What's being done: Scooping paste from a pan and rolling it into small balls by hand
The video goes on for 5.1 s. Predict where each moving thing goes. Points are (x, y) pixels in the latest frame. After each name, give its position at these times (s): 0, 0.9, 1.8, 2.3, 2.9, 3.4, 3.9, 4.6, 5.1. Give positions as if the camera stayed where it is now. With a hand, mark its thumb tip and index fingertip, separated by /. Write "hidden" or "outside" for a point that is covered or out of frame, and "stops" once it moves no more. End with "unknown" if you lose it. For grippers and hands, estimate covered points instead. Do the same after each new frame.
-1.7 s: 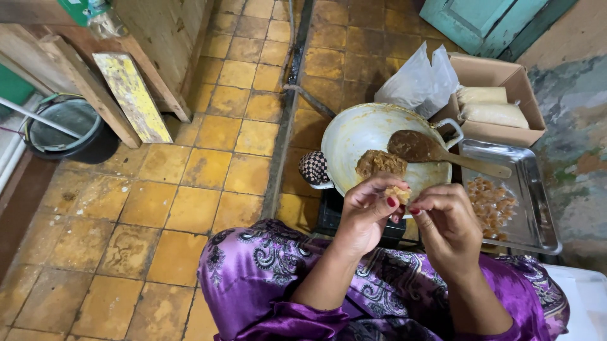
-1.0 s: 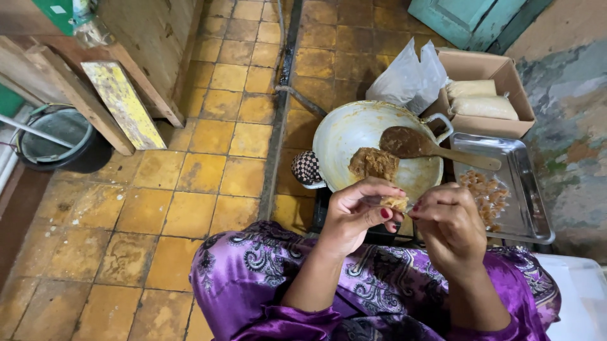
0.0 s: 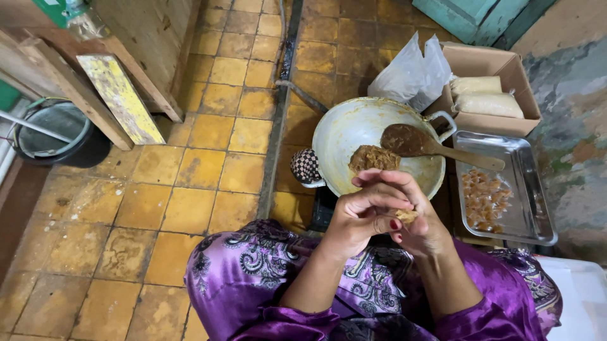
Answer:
small piece of brown paste in clear wrap: (405, 216) (402, 192) (406, 203) (403, 199) (398, 192) (401, 194) (405, 200) (402, 197) (401, 197)
left hand: (399, 220)/(405, 202) (394, 203)/(390, 177) (393, 198)/(399, 193) (394, 191)/(396, 187) (387, 185)/(391, 179) (388, 190)/(393, 181) (394, 195)/(398, 189) (400, 196)/(402, 190) (391, 187)/(384, 171)
right hand: (427, 225)/(383, 174) (402, 207)/(418, 195) (412, 195)/(412, 200) (411, 190)/(405, 194) (412, 204)/(418, 187) (406, 201)/(409, 188) (411, 206)/(414, 198) (408, 200)/(409, 195) (411, 197)/(404, 191)

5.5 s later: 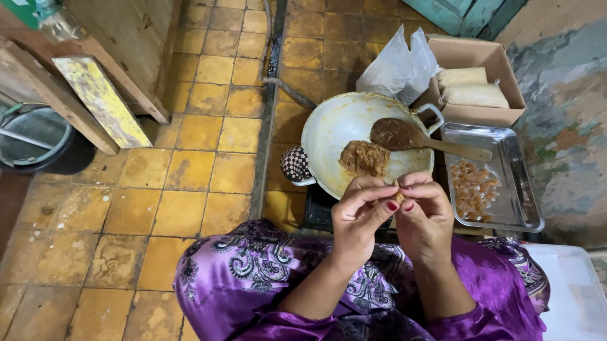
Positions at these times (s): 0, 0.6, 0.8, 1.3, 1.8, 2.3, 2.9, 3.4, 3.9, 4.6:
small piece of brown paste in clear wrap: (399, 197) (405, 203) (402, 200) (399, 199) (404, 204) (401, 205) (387, 186) (391, 193) (406, 212) (419, 219)
left hand: (394, 203)/(393, 188) (403, 219)/(405, 208) (401, 212)/(403, 202) (394, 201)/(394, 190) (402, 212)/(401, 202) (399, 214)/(399, 207) (377, 185)/(378, 168) (384, 192)/(387, 175) (395, 206)/(401, 201) (406, 214)/(413, 211)
right hand: (407, 202)/(406, 196) (412, 218)/(410, 213) (407, 214)/(406, 210) (415, 196)/(408, 193) (408, 212)/(408, 203) (408, 216)/(406, 210) (404, 185)/(397, 173) (395, 184)/(404, 195) (409, 210)/(419, 213) (427, 221)/(442, 227)

